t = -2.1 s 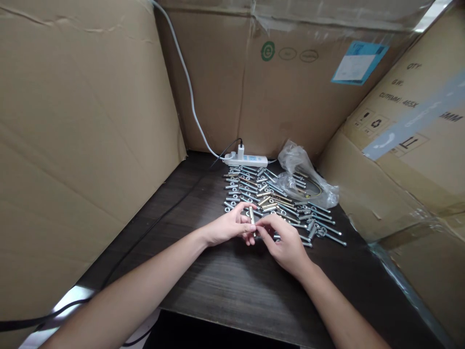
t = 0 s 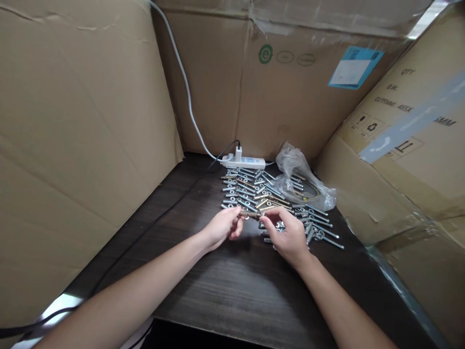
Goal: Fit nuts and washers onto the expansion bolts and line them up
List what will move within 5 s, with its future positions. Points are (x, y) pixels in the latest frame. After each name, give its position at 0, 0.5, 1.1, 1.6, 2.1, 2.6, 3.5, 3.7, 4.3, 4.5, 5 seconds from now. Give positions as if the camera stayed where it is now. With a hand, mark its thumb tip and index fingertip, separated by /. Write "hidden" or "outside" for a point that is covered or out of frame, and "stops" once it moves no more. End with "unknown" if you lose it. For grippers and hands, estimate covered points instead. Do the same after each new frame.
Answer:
left hand: (242, 206)/(244, 219) (243, 204)/(240, 220) (238, 201)/(235, 218) stops
right hand: (262, 219)/(264, 218) (268, 216)/(269, 231) (264, 221)/(268, 231) (268, 218)/(270, 235) (263, 223)/(261, 215) (265, 221)/(262, 223) (264, 222)/(257, 217) (263, 221)/(260, 225) (262, 220)/(258, 217) (262, 220)/(260, 226) (263, 219)/(256, 216)

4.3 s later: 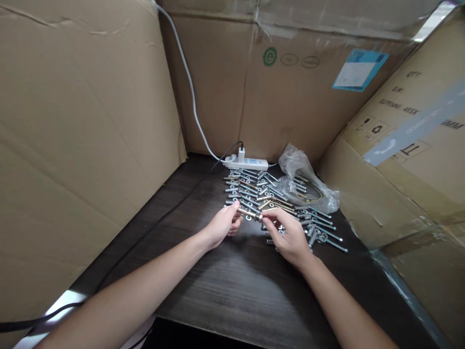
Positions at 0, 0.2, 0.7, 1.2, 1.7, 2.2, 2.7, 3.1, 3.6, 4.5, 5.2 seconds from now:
gold expansion bolt: (250, 213) (250, 214) (250, 213) (249, 211) (279, 197) (305, 188) (298, 195) hidden hidden hidden hidden
small hex nut: (260, 217) (261, 219) (260, 217) (260, 214) (290, 198) (313, 189) (306, 196) hidden hidden hidden hidden
silver threaded bolt: hidden hidden hidden hidden (298, 248) (298, 248) (298, 248) (298, 248) (301, 251) (273, 210) (268, 213)
silver expansion sleeve: hidden hidden hidden hidden (273, 242) (273, 242) (273, 242) (273, 242) (276, 244) (254, 207) (255, 209)
left hand: (241, 200)/(237, 218) (241, 201)/(237, 218) (240, 201)/(238, 218) (240, 200)/(237, 217) (244, 205)/(241, 217) (247, 213)/(240, 222) (250, 219)/(243, 228) (253, 237)/(257, 239) (270, 247)/(269, 245) (248, 213)/(249, 209) (251, 214)/(251, 209)
right hand: (265, 221)/(261, 218) (265, 221)/(264, 227) (266, 220)/(259, 217) (263, 222)/(260, 213) (292, 204)/(291, 197) (312, 189)/(313, 186) (306, 194)/(306, 193) (311, 229)/(306, 225) (307, 253)/(304, 252) (281, 215)/(277, 213) (277, 219)/(274, 216)

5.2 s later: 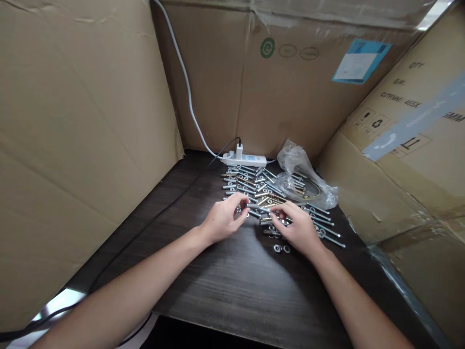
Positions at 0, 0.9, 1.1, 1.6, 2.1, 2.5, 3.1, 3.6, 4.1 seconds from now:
silver threaded bolt: (264, 209) (257, 214) (257, 211) (259, 219) (253, 220) (252, 219) (254, 220) (263, 232) (263, 231)
silver expansion sleeve: (252, 206) (254, 207) (255, 207) (259, 216) (253, 221) (252, 220) (254, 221) (262, 234) (261, 233)
flat silver washer: (286, 249) (286, 249) (286, 249) (286, 249) (286, 249) (286, 249) (281, 245) (269, 217) (268, 214)
left hand: (248, 211)/(248, 206) (249, 216)/(252, 197) (249, 217)/(253, 196) (258, 241)/(263, 204) (249, 231)/(259, 207) (249, 230)/(259, 206) (250, 231)/(260, 207) (257, 246)/(272, 217) (259, 247)/(271, 214)
right hand: (274, 215)/(271, 213) (261, 225)/(260, 223) (261, 224)/(261, 223) (259, 224)/(259, 224) (267, 228)/(264, 228) (294, 248)/(288, 246) (281, 247)/(284, 252) (270, 217)/(262, 212) (272, 217)/(259, 211)

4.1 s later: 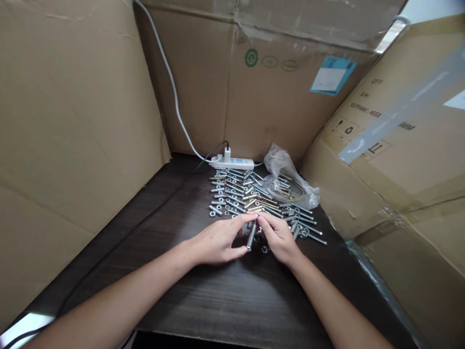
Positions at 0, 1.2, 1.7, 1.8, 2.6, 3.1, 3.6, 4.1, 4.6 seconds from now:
flat silver washer: (256, 217) (254, 219) (251, 222) (248, 221) stops
left hand: (248, 250)/(260, 217) (245, 248)/(258, 217) (242, 246)/(255, 222) (241, 244)/(252, 219) stops
right hand: (261, 220)/(248, 215) (256, 225)/(247, 216) (257, 226)/(249, 219) (263, 224)/(258, 227) (275, 251)/(270, 253) (275, 252)/(269, 253) (273, 259)/(268, 254) (268, 253)/(267, 252) (273, 251)/(265, 248)

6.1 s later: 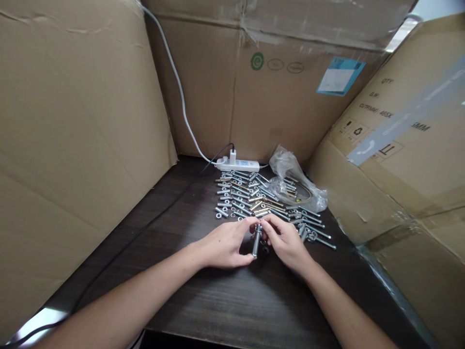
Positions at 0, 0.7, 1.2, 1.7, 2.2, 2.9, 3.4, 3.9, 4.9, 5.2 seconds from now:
silver threaded bolt: (256, 241) (257, 239) (257, 240) (256, 237) (254, 237) (248, 225) (252, 231) (257, 237) stops
silver expansion sleeve: (256, 244) (257, 242) (257, 242) (255, 239) (254, 239) (248, 227) (251, 232) (256, 239) stops
flat silver washer: (258, 230) (259, 228) hidden hidden hidden (248, 216) (254, 220) (260, 226) (258, 226) hidden
silver hex nut: (266, 250) (266, 250) (266, 250) (266, 250) (266, 250) (266, 247) (265, 234) (263, 222) (259, 222) (257, 223)
left hand: (253, 256)/(262, 226) (257, 258)/(263, 225) (255, 256)/(267, 230) (251, 251)/(265, 219) (250, 250)/(263, 221) (245, 237)/(253, 212) (249, 246)/(256, 216) (250, 251)/(265, 224) (253, 254)/(263, 218) (251, 253)/(263, 222)
right hand: (262, 223)/(260, 231) (263, 224)/(253, 223) (264, 223)/(258, 222) (265, 226)/(259, 221) (262, 230)/(257, 226) (266, 250)/(267, 247) (267, 241)/(264, 237) (264, 221)/(256, 217) (261, 223)/(255, 220) (259, 224)/(257, 223)

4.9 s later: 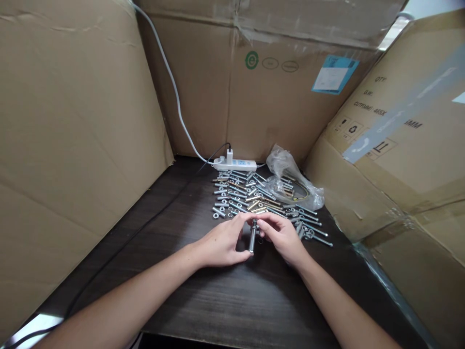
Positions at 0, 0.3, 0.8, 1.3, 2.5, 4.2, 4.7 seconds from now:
left hand: (250, 254)/(260, 218) (248, 253)/(260, 222) (247, 257)/(254, 228) (247, 253)/(257, 226) stops
right hand: (257, 222)/(252, 219) (256, 224)/(254, 222) (252, 229)/(253, 224) (251, 228)/(248, 228) (253, 226)/(249, 223) unknown

